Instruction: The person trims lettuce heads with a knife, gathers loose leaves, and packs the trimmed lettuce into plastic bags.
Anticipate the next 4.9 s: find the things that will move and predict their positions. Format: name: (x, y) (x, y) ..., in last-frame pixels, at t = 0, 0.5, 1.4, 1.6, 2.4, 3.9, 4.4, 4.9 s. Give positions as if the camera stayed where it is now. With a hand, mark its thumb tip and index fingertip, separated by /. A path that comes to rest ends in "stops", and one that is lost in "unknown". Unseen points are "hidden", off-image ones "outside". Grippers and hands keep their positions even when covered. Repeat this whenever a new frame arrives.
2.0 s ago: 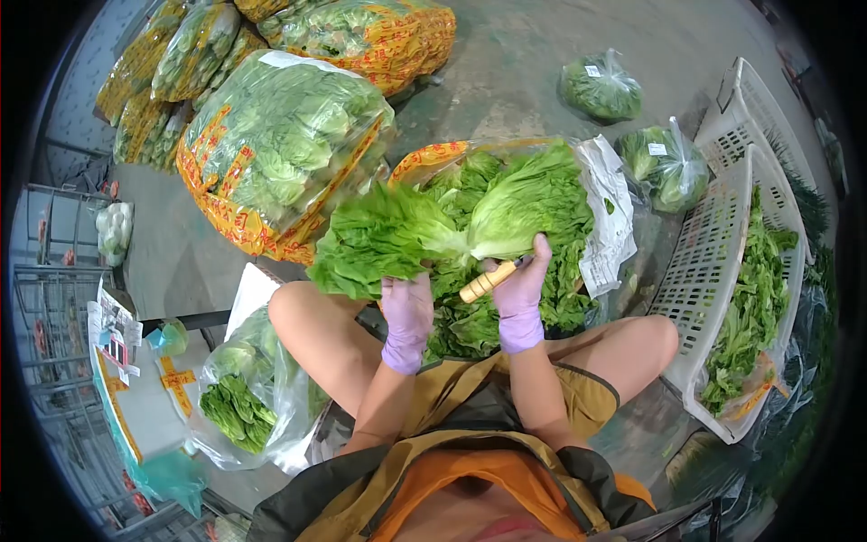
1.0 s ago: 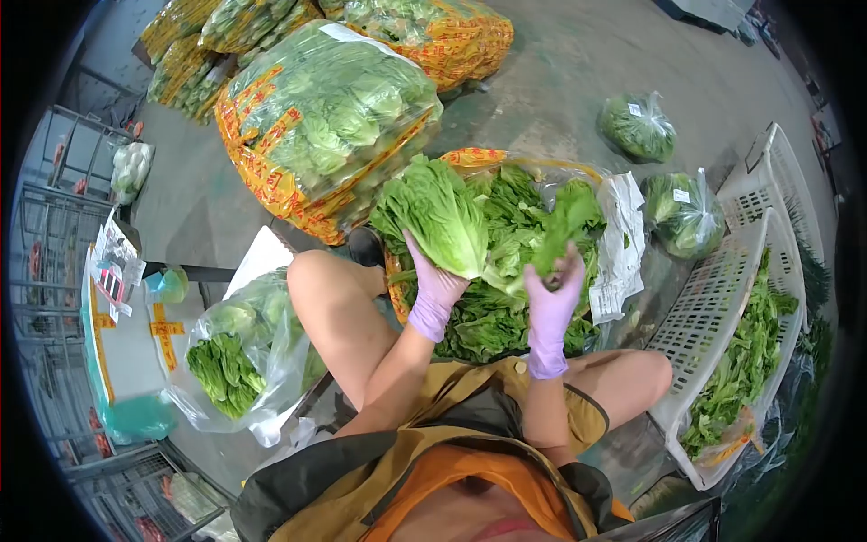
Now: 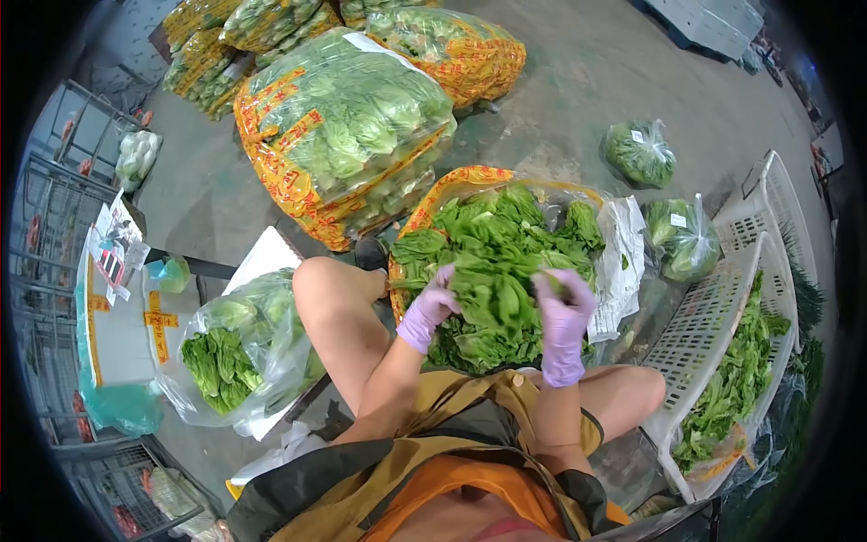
green lettuce head: (494, 285) (269, 302) hidden hidden hidden hidden hidden hidden
green lettuce head: (580, 224) (580, 224) (580, 224) (581, 209) (519, 224) (494, 313) (502, 284) (519, 276)
curved knife with wooden handle: (558, 289) (556, 275) (584, 238) (583, 209) hidden (556, 270) (584, 253) (547, 267)
left hand: (447, 306)/(473, 256) (268, 354)/(253, 310) (225, 304)/(209, 291) (287, 247)/(274, 226) (522, 271)/(496, 187) (490, 335)/(491, 273) (502, 304)/(497, 254) (490, 276)/(502, 249)
right hand: (533, 281)/(547, 259) (555, 243)/(549, 243) (575, 250)/(584, 253) (576, 222)/(597, 213) (534, 278)/(550, 220) (556, 283)/(559, 258) (573, 252)/(604, 220) (540, 292)/(548, 251)

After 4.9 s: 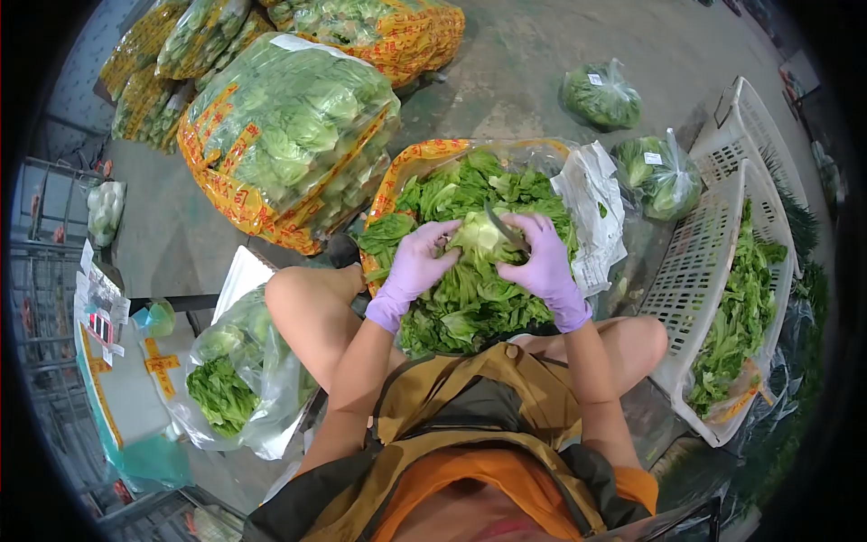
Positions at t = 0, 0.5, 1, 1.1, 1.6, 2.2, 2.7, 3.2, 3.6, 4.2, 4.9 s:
green lettuce head: (481, 251) (478, 212) (462, 186) (455, 188) (445, 186) (460, 204) (476, 204) (538, 177) (501, 177) (467, 180) (481, 178)
curved knife with wooden handle: (512, 234) (502, 276) (500, 261) (482, 269) (502, 217) (512, 222) (516, 231) (507, 244) (500, 254) (487, 270) (490, 247)
left hand: (454, 255)/(461, 224) (448, 219)/(476, 222) (439, 234)/(444, 227) (426, 220)/(459, 223) (442, 219)/(418, 191) (446, 222)/(431, 195) (426, 250)/(424, 216) (392, 232)/(399, 216) (463, 233)/(457, 227) (451, 238)/(445, 218) (470, 237)/(446, 209)
right hand: (510, 262)/(509, 218) (501, 264)/(499, 253) (484, 266)/(478, 245) (475, 275)/(467, 256) (470, 225)/(496, 186) (469, 235)/(490, 192) (526, 208)/(496, 194) (570, 192)/(545, 171) (511, 218)/(506, 205) (455, 216)/(484, 187) (505, 202)/(500, 189)

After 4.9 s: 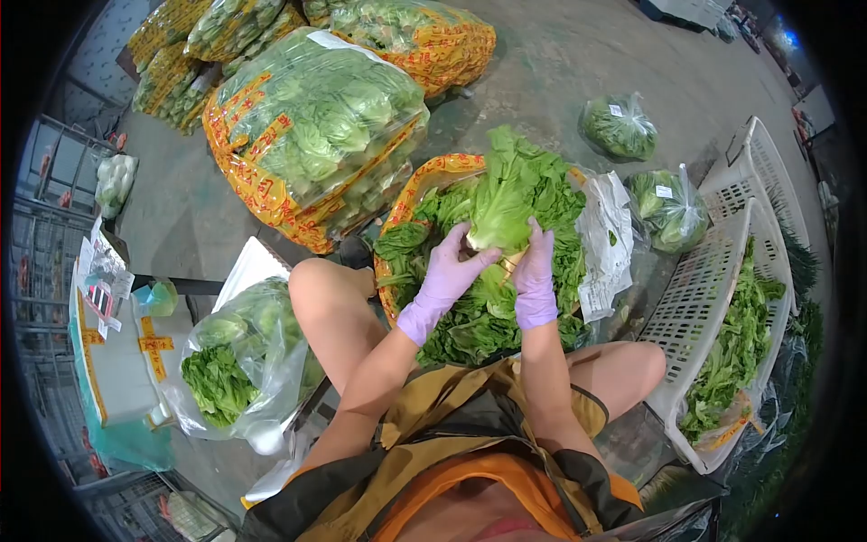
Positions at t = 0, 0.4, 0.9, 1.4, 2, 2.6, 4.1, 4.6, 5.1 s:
green lettuce head: (512, 196) (516, 200) (475, 214) (440, 212) (429, 205) (420, 215) (468, 231) (444, 214) (397, 207)
curved knife with wooden handle: (512, 263) (512, 273) (573, 241) (537, 303) (489, 253) hidden (516, 210) (491, 245) (519, 272)
left hand: (496, 251)/(473, 223) (469, 256)/(468, 219) (476, 257)/(435, 206) (414, 222)/(452, 207) (415, 220)/(435, 205) (415, 232)/(397, 222) (466, 258)/(438, 220) (453, 247)/(431, 216) (381, 210)/(413, 199)
right hand: (532, 221)/(526, 209) (541, 231)/(525, 211) (542, 228)/(546, 216) (498, 312)/(495, 291) (464, 253)/(480, 226) (484, 315)/(481, 293) (479, 203)/(491, 193) (471, 260)/(490, 252) (499, 265)/(511, 245)

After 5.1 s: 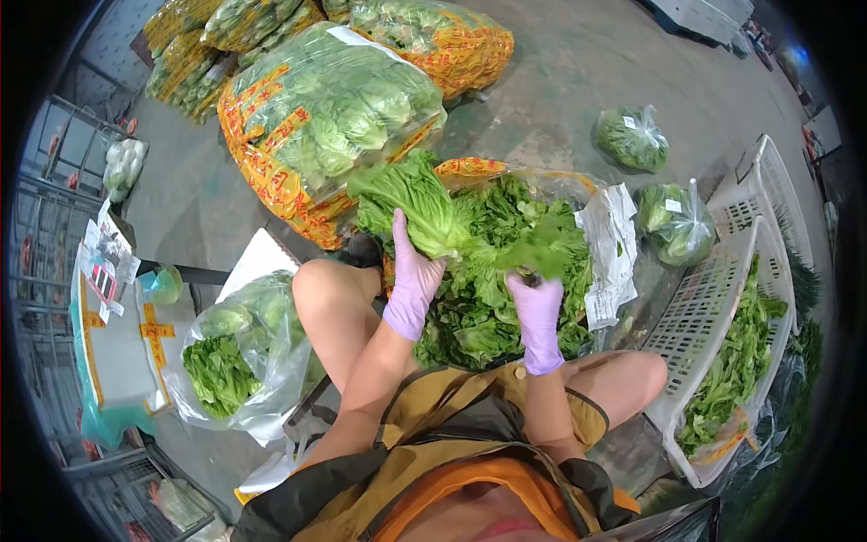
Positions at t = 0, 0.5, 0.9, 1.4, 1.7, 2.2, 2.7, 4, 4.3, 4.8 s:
green lettuce head: (413, 207) (443, 244) (435, 217) (427, 218) (427, 219) (446, 217) (459, 223) (467, 229) (361, 108) (344, 77)
curved knife with wooden handle: (531, 278) (490, 309) (513, 271) (484, 256) (488, 268) (509, 279) (537, 263) (465, 277) (536, 272) hidden
left hand: (398, 209)/(429, 200) (428, 253)/(432, 231) (420, 224)/(449, 211) (415, 232)/(443, 221) (411, 236)/(441, 223) (416, 222)/(459, 211) (456, 260)/(442, 220) (446, 236)/(463, 237) (343, 129)/(305, 133) (337, 116)/(340, 88)
right hand: (513, 270)/(525, 252) (477, 270)/(479, 259) (493, 268)/(487, 262) (482, 267)/(512, 225) (485, 271)/(506, 243) (479, 277)/(479, 268) (515, 259)/(530, 234) (471, 283)/(482, 264) (526, 269)/(528, 265) (622, 282)/(634, 285)

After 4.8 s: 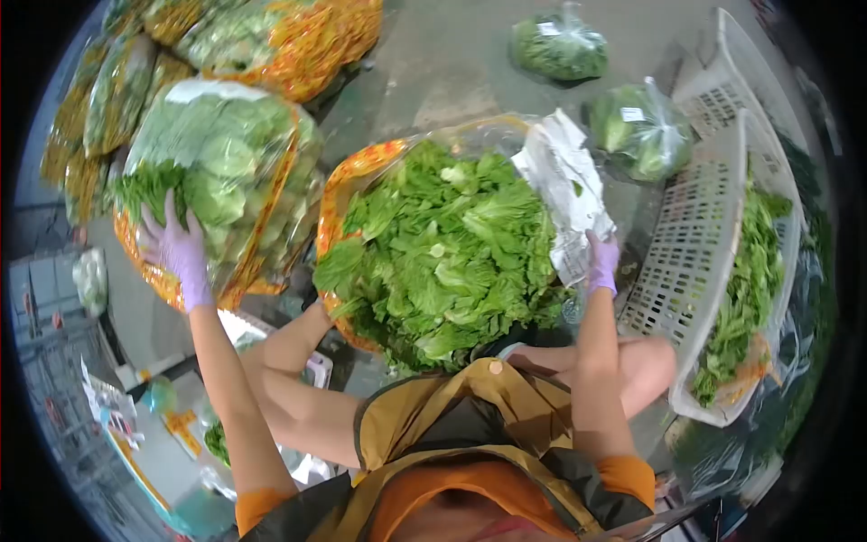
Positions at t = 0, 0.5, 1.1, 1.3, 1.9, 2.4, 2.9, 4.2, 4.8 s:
green lettuce head: (153, 192) (390, 245) stops
curved knife with wooden handle: hidden hidden hidden hidden hidden hidden hidden (481, 306) (800, 353)
open orange-taped plastic sack of loose leaves: (450, 244) (443, 248) (427, 238) (435, 233) (707, 210) (798, 268) (754, 271) stops
bunch of loose lettuce leaves: hidden hidden (484, 300) (484, 300) (484, 300) (484, 300) (484, 300) (450, 293) (799, 292)
left hand: (186, 211)/(170, 187) (347, 269)/(318, 247) (356, 275)/(345, 266) (382, 265)/(367, 257) (735, 218)/(725, 153) (812, 307)/(808, 285) (399, 280)/(393, 282) (454, 293)/(446, 296) (799, 366)/(803, 308)
right hand: (590, 229)/(607, 226) (552, 253)/(554, 256) (480, 295)/(479, 288) (467, 269)/(471, 259) (770, 281)/(764, 242) (811, 274)/(816, 267) (786, 293)/(799, 292) (472, 310)/(456, 289) (768, 358)/(791, 313)

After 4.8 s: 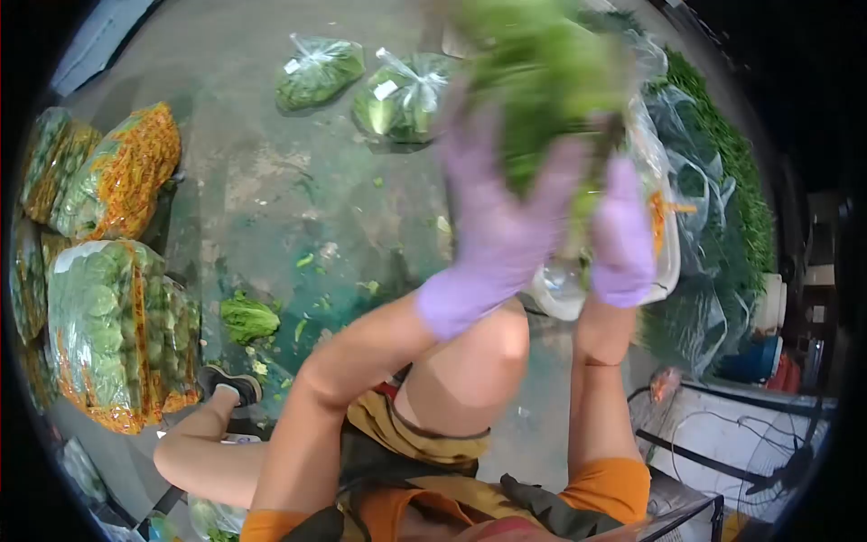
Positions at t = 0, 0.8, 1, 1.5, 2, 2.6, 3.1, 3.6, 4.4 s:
curved knife with wooden handle: (610, 142) (389, 238) (310, 237) (297, 312) (324, 249) (320, 339) (337, 341) (352, 343) (716, 298)
handful of lettuce scraps: hidden (353, 362) (353, 362) (353, 362) (353, 362) (339, 370) (369, 373) (353, 355) (681, 233)
left hand: (568, 146)/(502, 86) (255, 357)/(258, 362) (263, 376)/(260, 379) (284, 369)/(280, 352) (208, 343)/(196, 334) (306, 385)/(294, 374) (304, 421)/(316, 433) (334, 363)/(323, 363) (632, 253)/(632, 198)
right hand: (549, 187)/(546, 116) (380, 273)/(341, 223) (310, 248)/(295, 241) (299, 314)/(283, 312) (338, 266)/(322, 248) (327, 356)/(312, 342) (420, 340)/(428, 334) (352, 360)/(345, 341) (651, 260)/(666, 224)

